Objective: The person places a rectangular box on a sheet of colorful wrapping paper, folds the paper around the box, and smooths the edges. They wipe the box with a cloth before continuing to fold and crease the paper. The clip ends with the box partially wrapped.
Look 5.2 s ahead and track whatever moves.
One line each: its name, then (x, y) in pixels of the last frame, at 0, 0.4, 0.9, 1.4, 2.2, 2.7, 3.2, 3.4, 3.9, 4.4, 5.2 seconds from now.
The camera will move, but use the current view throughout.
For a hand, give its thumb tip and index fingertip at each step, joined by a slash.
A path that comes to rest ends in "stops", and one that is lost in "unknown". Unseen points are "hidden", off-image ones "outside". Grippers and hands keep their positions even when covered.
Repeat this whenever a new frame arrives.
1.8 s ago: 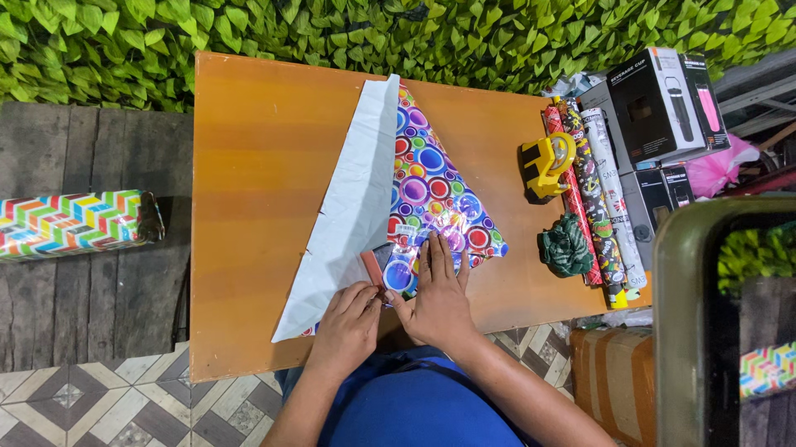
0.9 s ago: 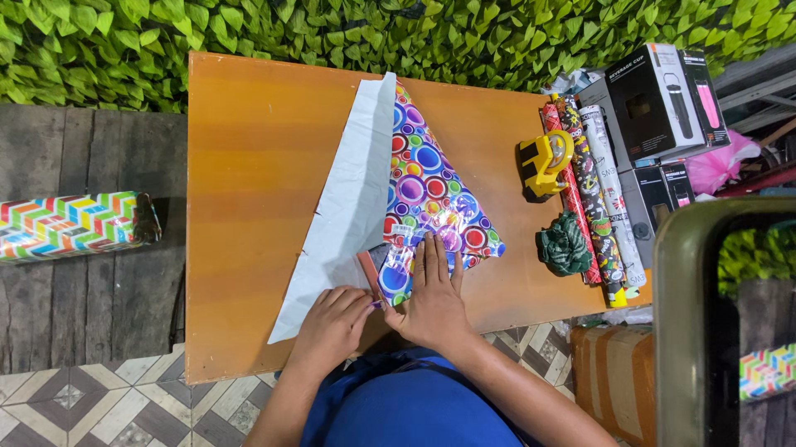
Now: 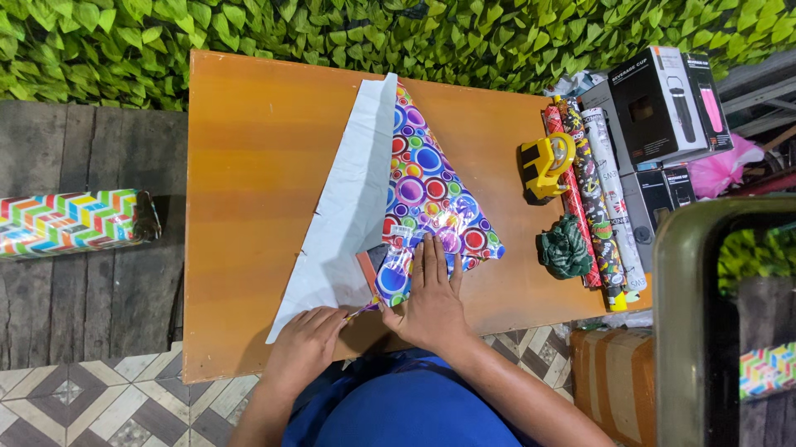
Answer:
left hand: (339, 326)/(341, 312) (333, 333)/(330, 307) (335, 334)/(336, 312) (326, 333)/(329, 319) (312, 339)/(311, 327) (299, 343)/(300, 329) (291, 348)/(294, 331) (288, 350)/(291, 330) (276, 355)/(283, 331) (286, 362)/(290, 369) (299, 320)/(294, 317)

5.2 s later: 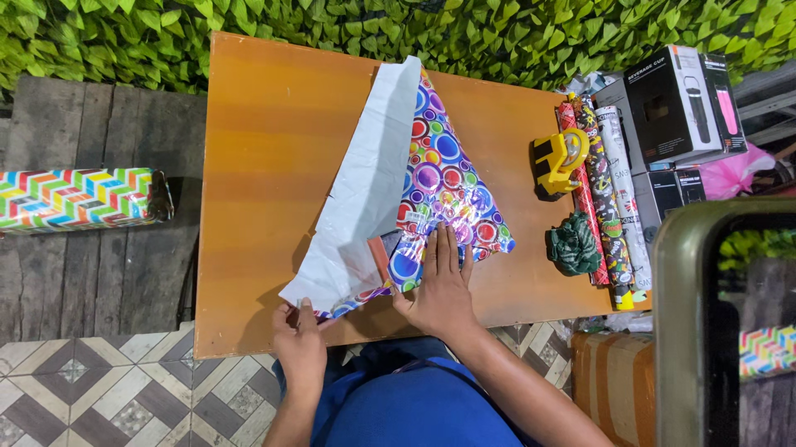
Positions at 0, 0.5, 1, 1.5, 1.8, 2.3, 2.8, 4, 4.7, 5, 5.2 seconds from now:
left hand: (308, 302)/(304, 299) (348, 329)/(329, 315) (362, 290)/(359, 280) (362, 307)/(361, 288) (357, 295)/(364, 289) (355, 287)/(362, 285) (344, 294)/(357, 272) (339, 272)/(329, 256) (366, 244)/(364, 228) (360, 240)/(371, 222) (372, 242)/(375, 224)

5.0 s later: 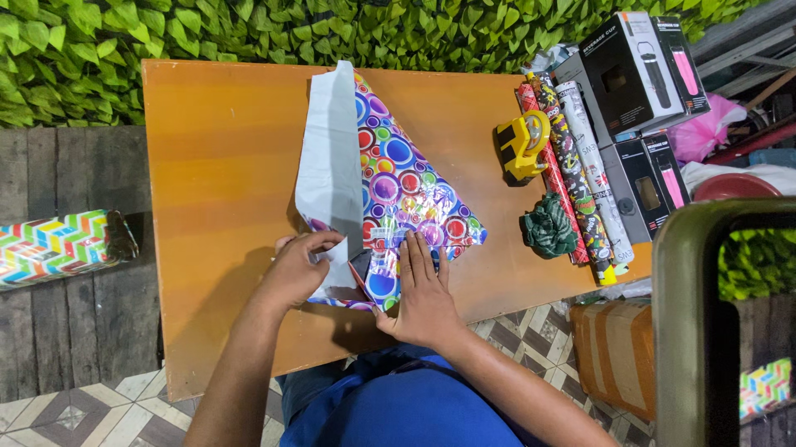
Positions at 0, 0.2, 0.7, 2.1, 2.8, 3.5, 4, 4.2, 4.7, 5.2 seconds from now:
left hand: (330, 261)/(339, 240) (343, 261)/(343, 242) (320, 261)/(299, 230) (338, 272)/(313, 242) (328, 262)/(323, 238) (353, 276)/(330, 243) (355, 270)/(325, 239) (374, 269)/(330, 241) (375, 266)/(332, 240) (348, 268)/(326, 240)
right hand: (375, 308)/(408, 245) (374, 308)/(408, 245) (373, 308)/(408, 245) (375, 308)/(408, 242) (373, 306)/(409, 242) (378, 307)/(403, 239) (378, 308)/(403, 241) (381, 308)/(404, 242) (386, 311)/(396, 251) (377, 304)/(390, 251)

